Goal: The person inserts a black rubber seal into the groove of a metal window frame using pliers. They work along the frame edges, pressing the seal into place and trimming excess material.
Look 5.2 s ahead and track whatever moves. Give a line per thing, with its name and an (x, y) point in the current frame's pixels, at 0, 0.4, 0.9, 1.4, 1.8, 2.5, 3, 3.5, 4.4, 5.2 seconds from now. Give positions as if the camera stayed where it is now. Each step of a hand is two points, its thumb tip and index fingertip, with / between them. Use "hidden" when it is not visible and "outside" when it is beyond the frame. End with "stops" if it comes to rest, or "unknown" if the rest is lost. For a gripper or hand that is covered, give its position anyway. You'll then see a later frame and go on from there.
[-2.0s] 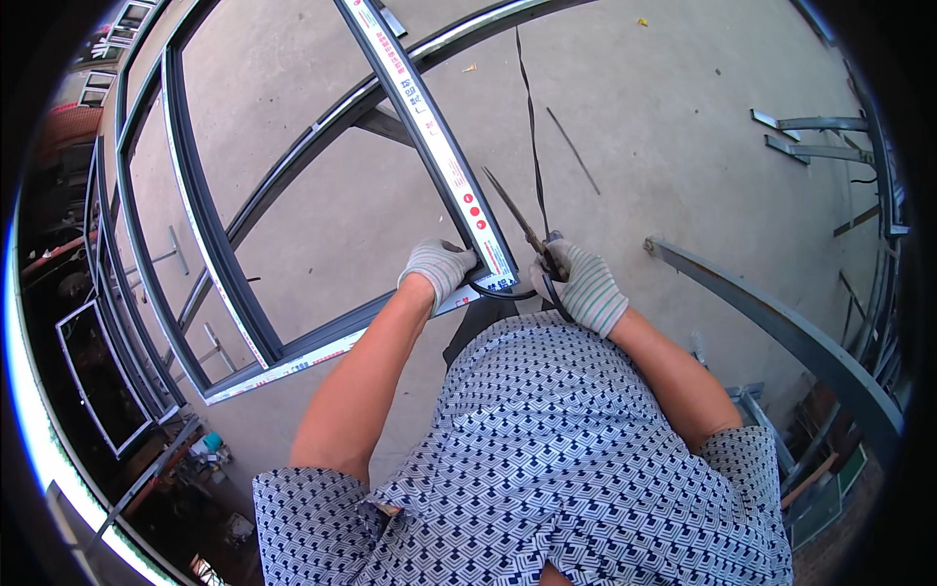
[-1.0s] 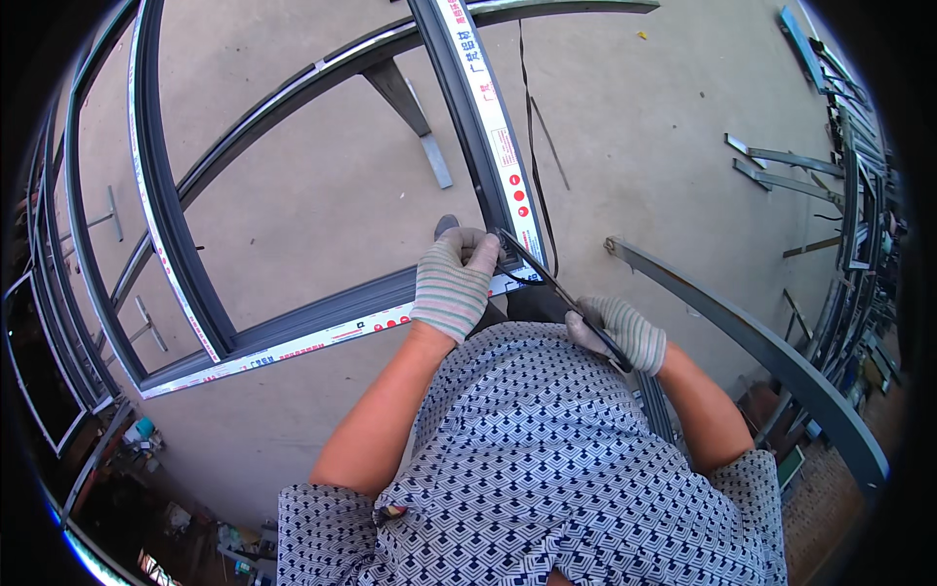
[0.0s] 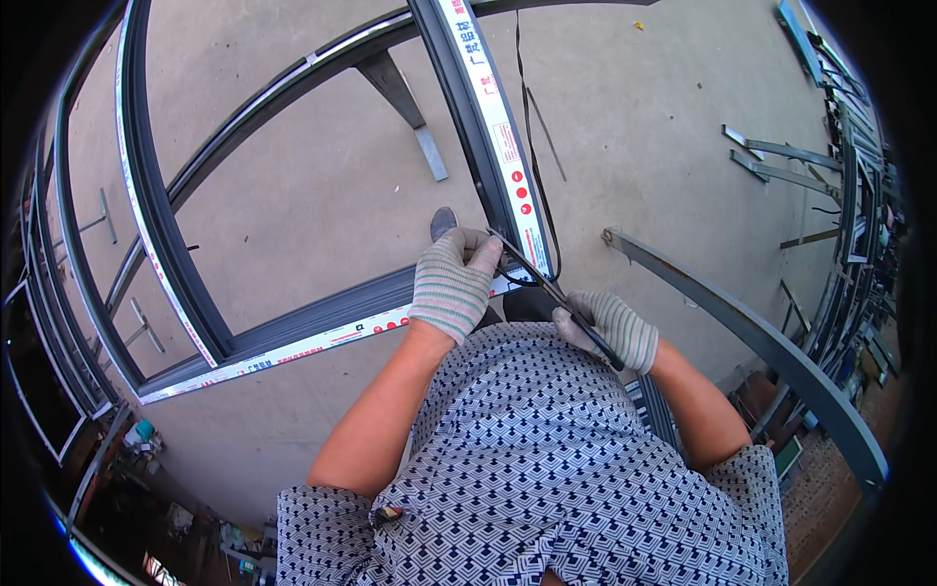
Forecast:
large black-handled scissors: (556, 294) (559, 296) (572, 283) (553, 255) (592, 236) (584, 239) (581, 243) stops
left hand: (494, 241)/(490, 249) (497, 243)/(492, 250) (502, 242)/(498, 249) (527, 249)/(521, 253) (481, 217)/(463, 219) (454, 210)/(447, 216) (432, 187)/(430, 198) (460, 248)/(447, 249) (456, 235)/(447, 240) (452, 230)/(453, 242)
right hand: (555, 317)/(570, 330) (557, 314)/(566, 330) (570, 303)/(577, 314) (552, 288)/(554, 265) (566, 261)/(569, 261) (561, 264)/(561, 265) (556, 267)/(558, 268) stops

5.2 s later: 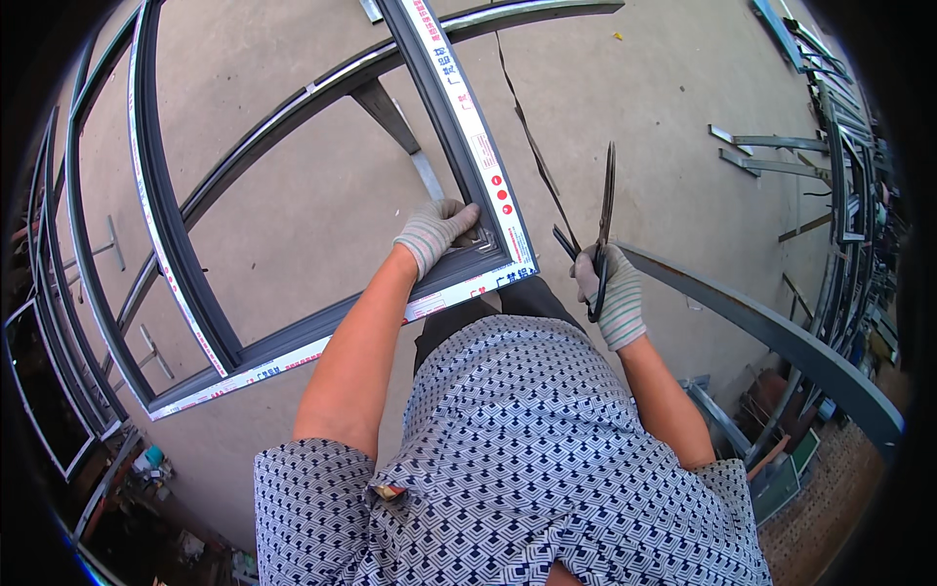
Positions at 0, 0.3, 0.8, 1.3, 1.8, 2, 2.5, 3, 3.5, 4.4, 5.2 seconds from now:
large black-handled scissors: (603, 239) (604, 239) (604, 238) (605, 237) (603, 235) (605, 238) (601, 243) (634, 236) (652, 230) (689, 246) (718, 235)
long black rubber seal strip: (564, 215) (565, 215) (565, 215) (566, 214) (563, 212) (563, 214) (554, 219) (602, 215) (607, 214) (617, 239) (661, 239)
left hand: (477, 207)/(474, 220) (476, 212)/(470, 223) (488, 232)/(471, 233) (486, 226)/(470, 228) (487, 241)/(471, 238) (493, 243)/(477, 242) (443, 160)/(442, 170) (533, 230)/(521, 229) (598, 282)/(606, 260) (618, 270)/(602, 261) (661, 248)/(644, 268)
right hand: (578, 258)/(579, 260) (579, 258)/(580, 262) (579, 258)/(580, 261) (580, 259)/(580, 261) (579, 258)/(578, 260) (580, 259)/(580, 261) (575, 263)/(576, 267) (610, 254)/(609, 258) (627, 259)/(619, 262) (661, 255)/(648, 259) (691, 249)/(682, 252)

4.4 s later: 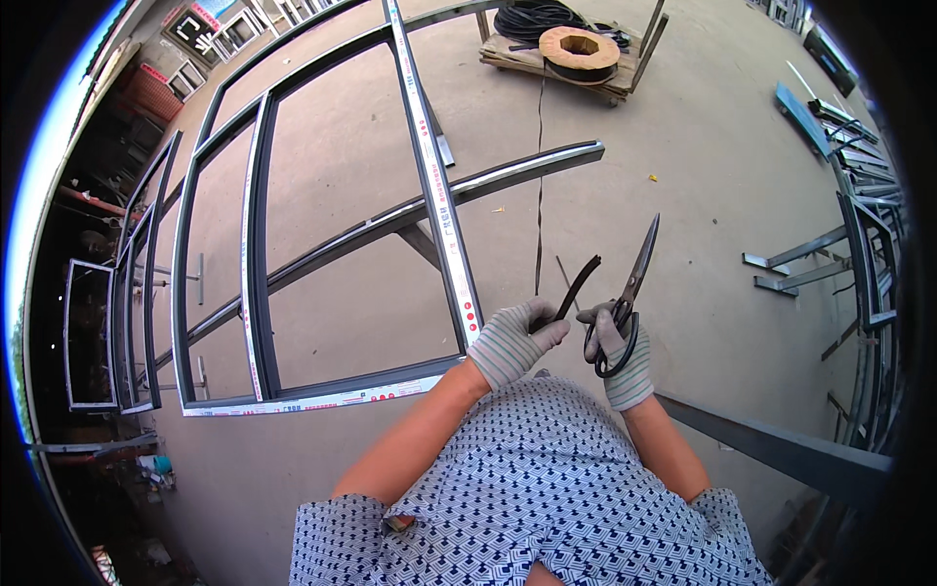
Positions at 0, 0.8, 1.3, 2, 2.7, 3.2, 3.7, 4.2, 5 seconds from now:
large black-handled scissors: (627, 300) (655, 285) (670, 279) (667, 285) (658, 291) (639, 296) (628, 346) (622, 349) (620, 348)
long black rubber seal strip: (564, 305) (601, 299) (610, 313) (606, 317) (586, 312) (585, 320) (561, 308) stops
left hand: (564, 329)/(555, 324) (599, 307)/(589, 325) (600, 322)/(589, 335) (596, 324)/(586, 319) (577, 318)/(569, 316) (576, 324)/(568, 324) (553, 311)/(545, 314) stops
right hand: (601, 312)/(594, 316) (629, 302)/(624, 305) (643, 291)/(639, 294) (635, 301)/(633, 303) (626, 302)/(621, 306) (612, 315)/(611, 317) (625, 366)/(624, 367) stops

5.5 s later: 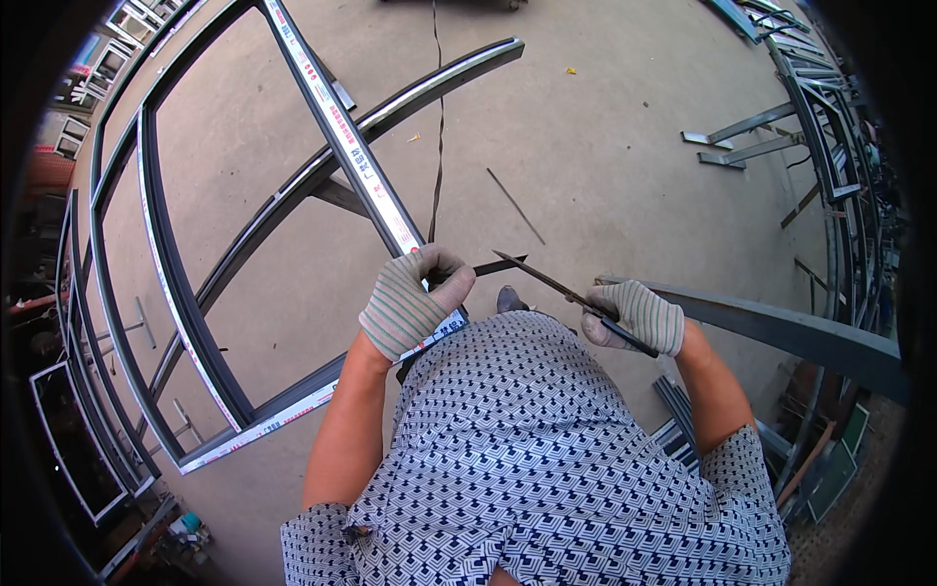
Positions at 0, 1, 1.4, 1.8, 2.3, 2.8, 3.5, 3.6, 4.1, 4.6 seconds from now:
large black-handled scissors: (574, 297) (597, 274) (573, 220) (618, 174) (722, 50) (452, 112) (144, 463) (144, 470) (140, 446) (244, 374)
long black rubber seal strip: (482, 270) (477, 267) (484, 229) (584, 226) (651, 192) (387, 358) (143, 403) (135, 409) (99, 437) (186, 448)
left hand: (468, 277)/(459, 278) (468, 273)/(461, 276) (534, 276)/(527, 273) (620, 299)/(608, 297) (483, 337)/(484, 325) (191, 439)/(208, 429) (158, 416)/(172, 414) (148, 420)/(165, 419) (98, 493)/(105, 495) (163, 566)/(165, 558)
right hand: (590, 321)/(602, 321) (591, 299)/(616, 305) (546, 241)/(551, 255) (584, 172)/(587, 177) (659, 53)/(670, 63) (389, 192)/(412, 188) (171, 522)/(179, 520) (174, 528)/(178, 524) (155, 488)/(165, 481) (252, 420)/(268, 410)

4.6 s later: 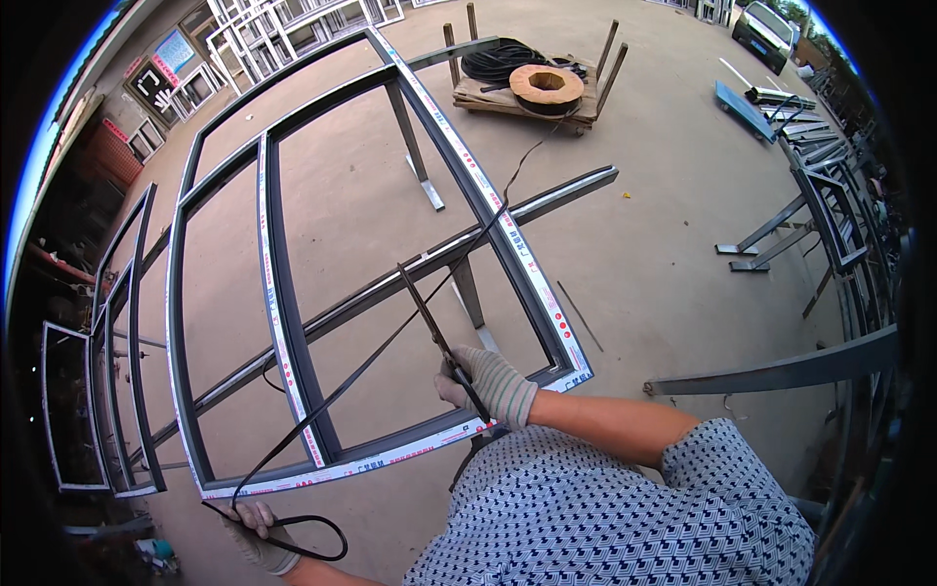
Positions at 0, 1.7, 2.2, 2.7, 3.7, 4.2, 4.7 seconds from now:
large black-handled scissors: (442, 346) (656, 287) stops
long black rubber seal strip: (322, 406) (509, 293) (510, 289) (512, 285) (503, 293) stops
left hand: (221, 518)/(230, 509) (569, 307)/(561, 313) (571, 307)/(564, 311) (576, 303)/(569, 309) (574, 305)/(563, 315) (574, 294)/(563, 307) (575, 288)/(561, 306)
right hand: (438, 383)/(449, 381) (646, 303)/(645, 308) stops

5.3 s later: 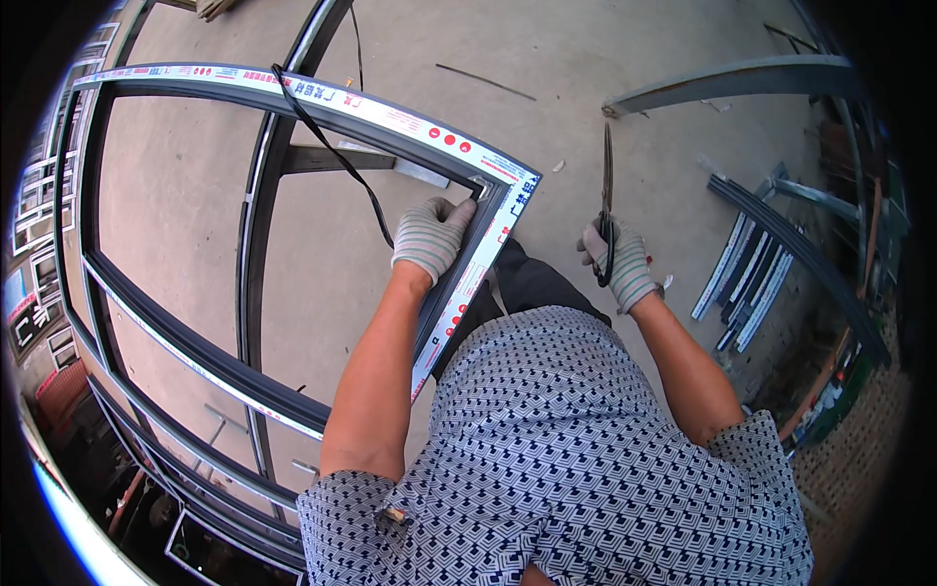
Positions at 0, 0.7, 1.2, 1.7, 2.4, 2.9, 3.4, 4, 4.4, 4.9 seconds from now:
large black-handled scissors: (606, 211) (609, 199) (612, 212) (579, 243) (567, 250) (562, 248) (552, 252) (533, 218) (543, 210) (424, 206)
long black rubber seal strip: (367, 188) (382, 177) (359, 181) (360, 128) (338, 143) (362, 135) (343, 153) (333, 195) (318, 205) (368, 199)
left hand: (471, 206)/(454, 225) (469, 213)/(457, 222) (447, 203)/(440, 211) (438, 157)/(429, 165) (413, 189)/(406, 193) (423, 182)/(419, 188) (408, 207)/(399, 205) (331, 202)/(328, 192) (353, 250)/(345, 252) (410, 255)/(397, 264)
right hand: (585, 230)/(588, 235) (588, 218)/(590, 224) (588, 225)/(588, 236) (552, 250)/(550, 260) (541, 260)/(542, 266) (536, 260)/(536, 267) (523, 262)/(527, 269) (506, 232)/(506, 241) (514, 228)/(519, 233) (432, 241)/(443, 222)

